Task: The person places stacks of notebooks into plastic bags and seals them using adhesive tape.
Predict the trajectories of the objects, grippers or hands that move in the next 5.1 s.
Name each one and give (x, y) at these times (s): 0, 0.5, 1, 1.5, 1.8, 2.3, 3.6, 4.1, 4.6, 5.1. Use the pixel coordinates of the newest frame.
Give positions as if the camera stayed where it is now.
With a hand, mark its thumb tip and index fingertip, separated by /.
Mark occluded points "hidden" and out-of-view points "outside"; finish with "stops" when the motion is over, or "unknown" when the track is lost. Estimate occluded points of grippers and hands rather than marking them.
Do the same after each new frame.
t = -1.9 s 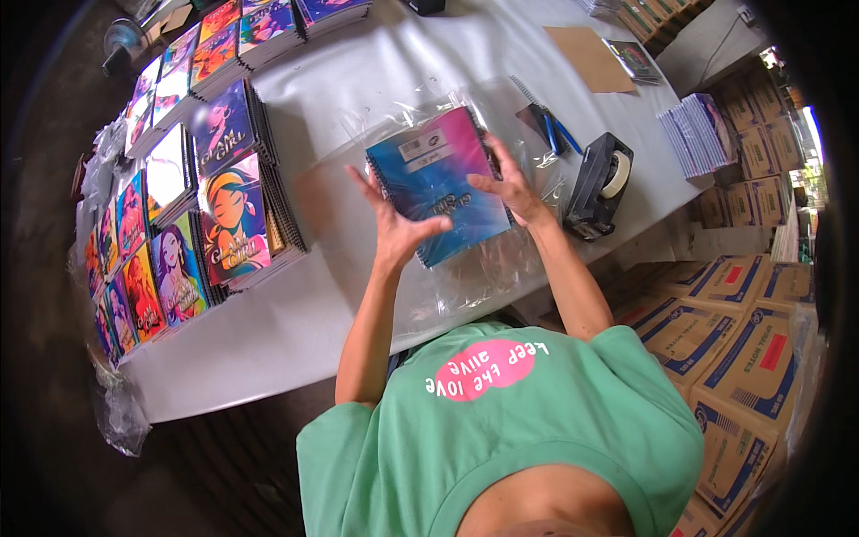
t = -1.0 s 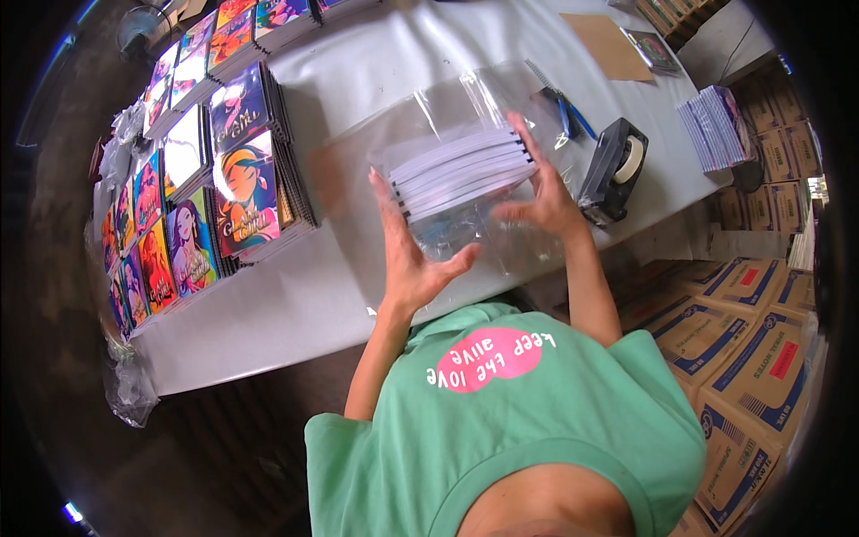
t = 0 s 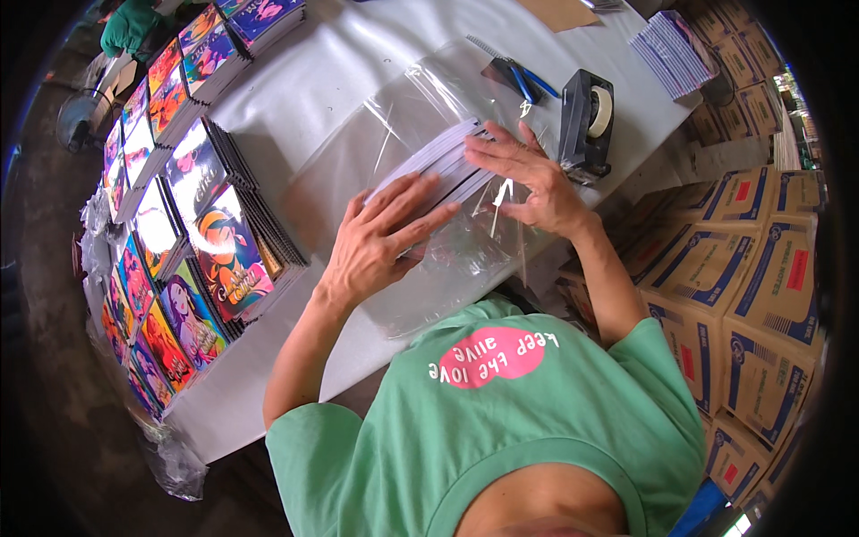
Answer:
stack of spiral notebooks in clear plastic wrap: (432, 181) (455, 175) (454, 172) (435, 183) (433, 187) (446, 174) (434, 175) (443, 180) (437, 176) (436, 178)
left hand: (417, 244)/(451, 206) (428, 260)/(453, 174) (432, 255)/(467, 180) (426, 259)/(475, 191) (424, 262)/(474, 191) (458, 180)/(450, 174) (413, 173)/(401, 149) (433, 218)/(463, 210) (429, 214)/(459, 206) (438, 205)/(445, 195)
right hand: (496, 206)/(469, 154) (604, 155)/(610, 141) (601, 183)/(601, 179) (468, 175)/(477, 172) (452, 183)/(474, 149) (481, 201)/(469, 174) (434, 157)/(425, 149) (607, 154)/(619, 142) (618, 163)/(604, 155) (570, 192)/(556, 187)

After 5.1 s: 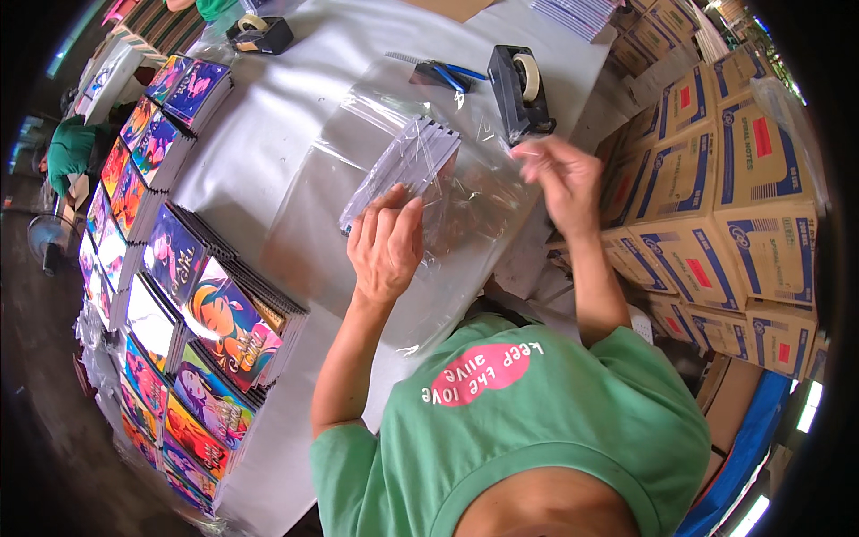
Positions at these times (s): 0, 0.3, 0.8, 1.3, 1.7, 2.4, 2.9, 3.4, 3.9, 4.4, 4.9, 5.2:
stack of spiral notebooks in clear plastic wrap: (403, 181) (407, 180) (405, 200) (399, 220) (407, 218) (407, 218) (399, 231) (394, 219) (402, 210) (409, 205) (408, 204) (402, 210)
left hand: (412, 206)/(416, 193) (416, 214)/(411, 183) (438, 151)/(382, 71) (419, 272)/(348, 253) (430, 217)/(428, 213) (420, 207)/(400, 202) (254, 341)/(205, 352) (401, 309)/(392, 253) (417, 309)/(407, 218) (399, 304)/(421, 202) (399, 304)/(426, 205) (404, 303)/(434, 209)
right hand: (527, 147)/(513, 150) (428, 193)/(441, 219) (414, 301)/(406, 306) (444, 213)/(403, 146) (462, 231)/(448, 191) (545, 95)/(513, 32) (469, 230)/(418, 206) (482, 236)/(415, 254) (375, 183)/(352, 188) (551, 106)/(554, 109) (557, 142)/(564, 144) (427, 193)/(360, 132)

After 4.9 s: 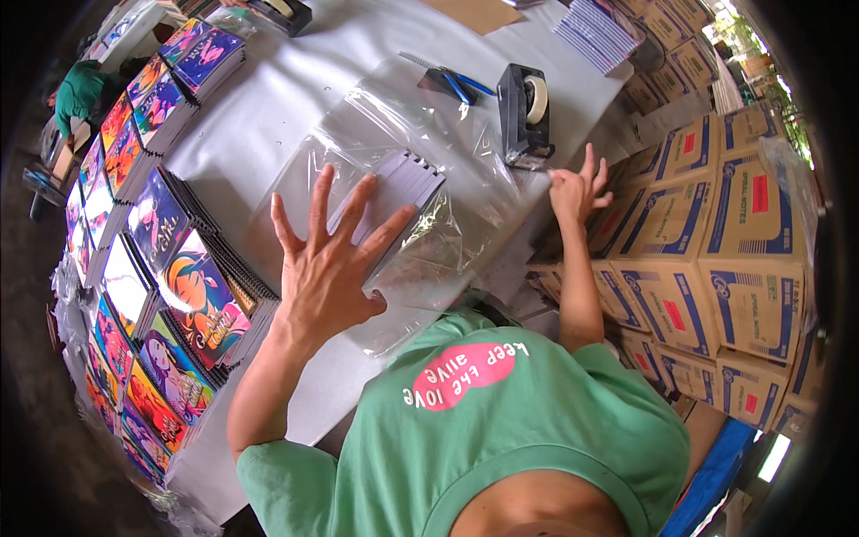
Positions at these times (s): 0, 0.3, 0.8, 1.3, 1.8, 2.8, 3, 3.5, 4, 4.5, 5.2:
stack of spiral notebooks in clear plastic wrap: (392, 208) (386, 214) (397, 206) (367, 226) (379, 233) (369, 222) (377, 220) (375, 219) (378, 222) (383, 219) (478, 205)
left hand: (369, 304)/(410, 212) (374, 304)/(417, 217) (380, 292)/(399, 217) (391, 242)/(339, 221) (346, 199)/(333, 197) (384, 245)/(383, 209) (385, 250)/(402, 230) (381, 248)/(402, 226) (388, 250)/(402, 232) (386, 250)/(387, 213) (325, 229)/(344, 195)
right hand: (551, 168)/(558, 171) (412, 200)/(357, 129) (409, 225)/(397, 226) (413, 219)/(399, 160) (367, 190)/(348, 161) (443, 232)/(408, 237) (535, 135)/(535, 117) (565, 134)/(556, 137) (568, 173)/(565, 166) (399, 234)/(410, 258) (546, 140)/(446, 147)

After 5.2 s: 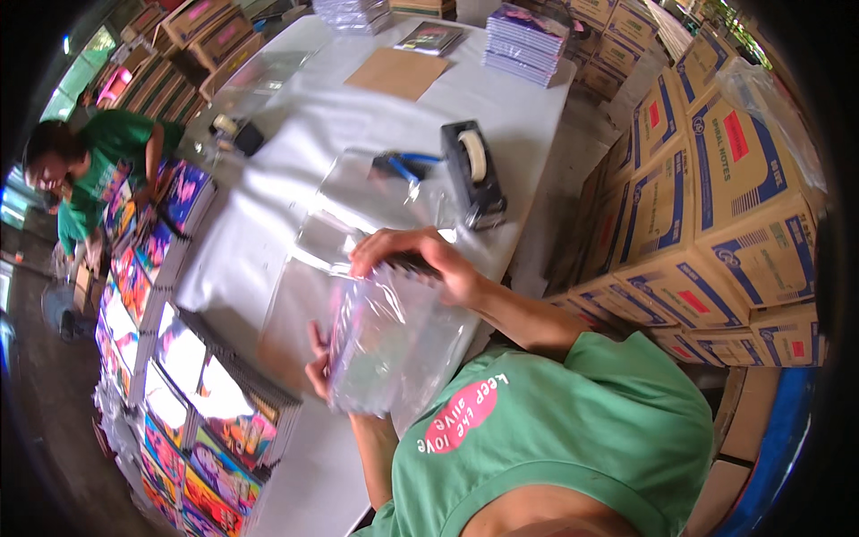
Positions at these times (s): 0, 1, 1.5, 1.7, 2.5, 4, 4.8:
stack of spiral notebooks in clear plastic wrap: (383, 333) (523, 37) (523, 34) (514, 27) stops
stack of assorted colorful Glam Girl spiral notebooks: hidden hidden hidden hidden (234, 411) (323, 535) outside
left hand: (307, 352)/(319, 314) (525, 17)/(491, 25) (470, 9)/(480, 26) (460, 7)/(459, 12) outside outside outside
right hand: (435, 242)/(361, 273) (575, 30)/(562, 33) (576, 30)/(561, 27) (560, 18)/(544, 20) (264, 439)/(228, 421) (252, 524)/(237, 527) outside

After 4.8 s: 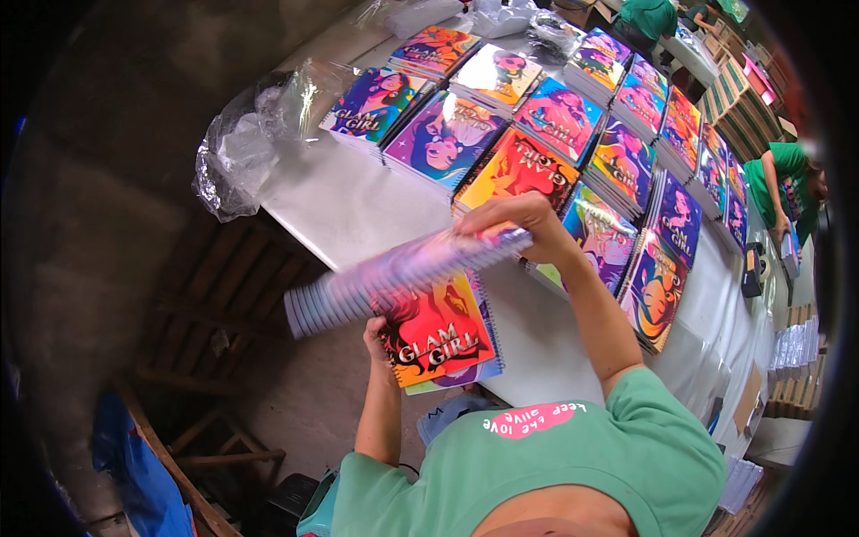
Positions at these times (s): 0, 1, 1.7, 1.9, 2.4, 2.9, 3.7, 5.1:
stack of assorted colorful Glam Girl spiral notebooks: (436, 329) (335, 245) (349, 205) (383, 215) (406, 174) (420, 210) (478, 240) (620, 380)
left hand: (382, 326)/(402, 288) (280, 254)/(330, 222) (275, 208)/(323, 182) (302, 208)/(354, 189) (328, 194)/(381, 179) (340, 196)/(397, 183) (405, 204)/(462, 206) (586, 343)/(620, 345)
right hand: (486, 249)/(470, 236) (375, 313)/(338, 287) (426, 74)/(423, 68) (425, 107)/(418, 87) (421, 203)/(405, 178) (538, 133)/(532, 120) (625, 186)/(627, 167) (680, 387)/(699, 378)

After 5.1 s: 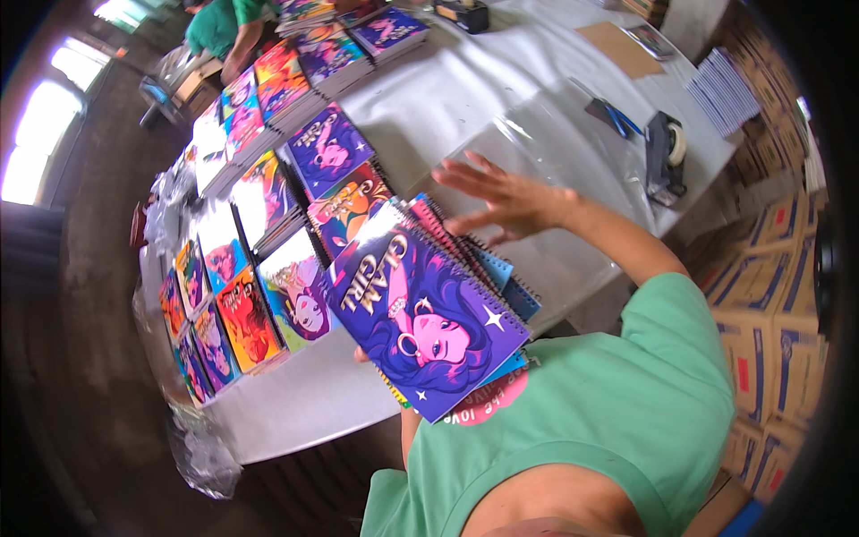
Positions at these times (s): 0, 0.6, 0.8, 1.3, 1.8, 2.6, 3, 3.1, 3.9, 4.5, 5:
stack of assorted colorful Glam Girl spiral notebooks: (427, 309) (564, 199) (570, 205) (571, 197) (569, 214) (545, 184) (542, 186) (541, 185) (539, 184) (538, 188) (551, 182)
clear plastic wrapping sheet: (544, 188) (544, 188) (544, 188) (544, 188) (544, 188) (544, 188) (543, 216) (540, 216) (556, 202) (549, 195) (553, 184)
left hand: (348, 353)/(379, 307) (485, 222)/(489, 198) (539, 244)/(509, 200) (582, 232)/(527, 213) (563, 245)/(525, 227) (513, 227)/(471, 224) (499, 245)/(466, 232) (483, 238)/(440, 230) (519, 227)/(482, 177) (594, 209)/(527, 156) (500, 156)/(472, 145)
right hand: (479, 227)/(442, 228) (601, 227)/(592, 164) (600, 234)/(587, 161) (593, 225)/(576, 164) (585, 217)/(572, 186) (562, 191)/(556, 185) (560, 190)/(553, 183) (559, 189)/(553, 182) (557, 189)/(550, 183) (549, 190)/(563, 148) (564, 188)/(572, 141)

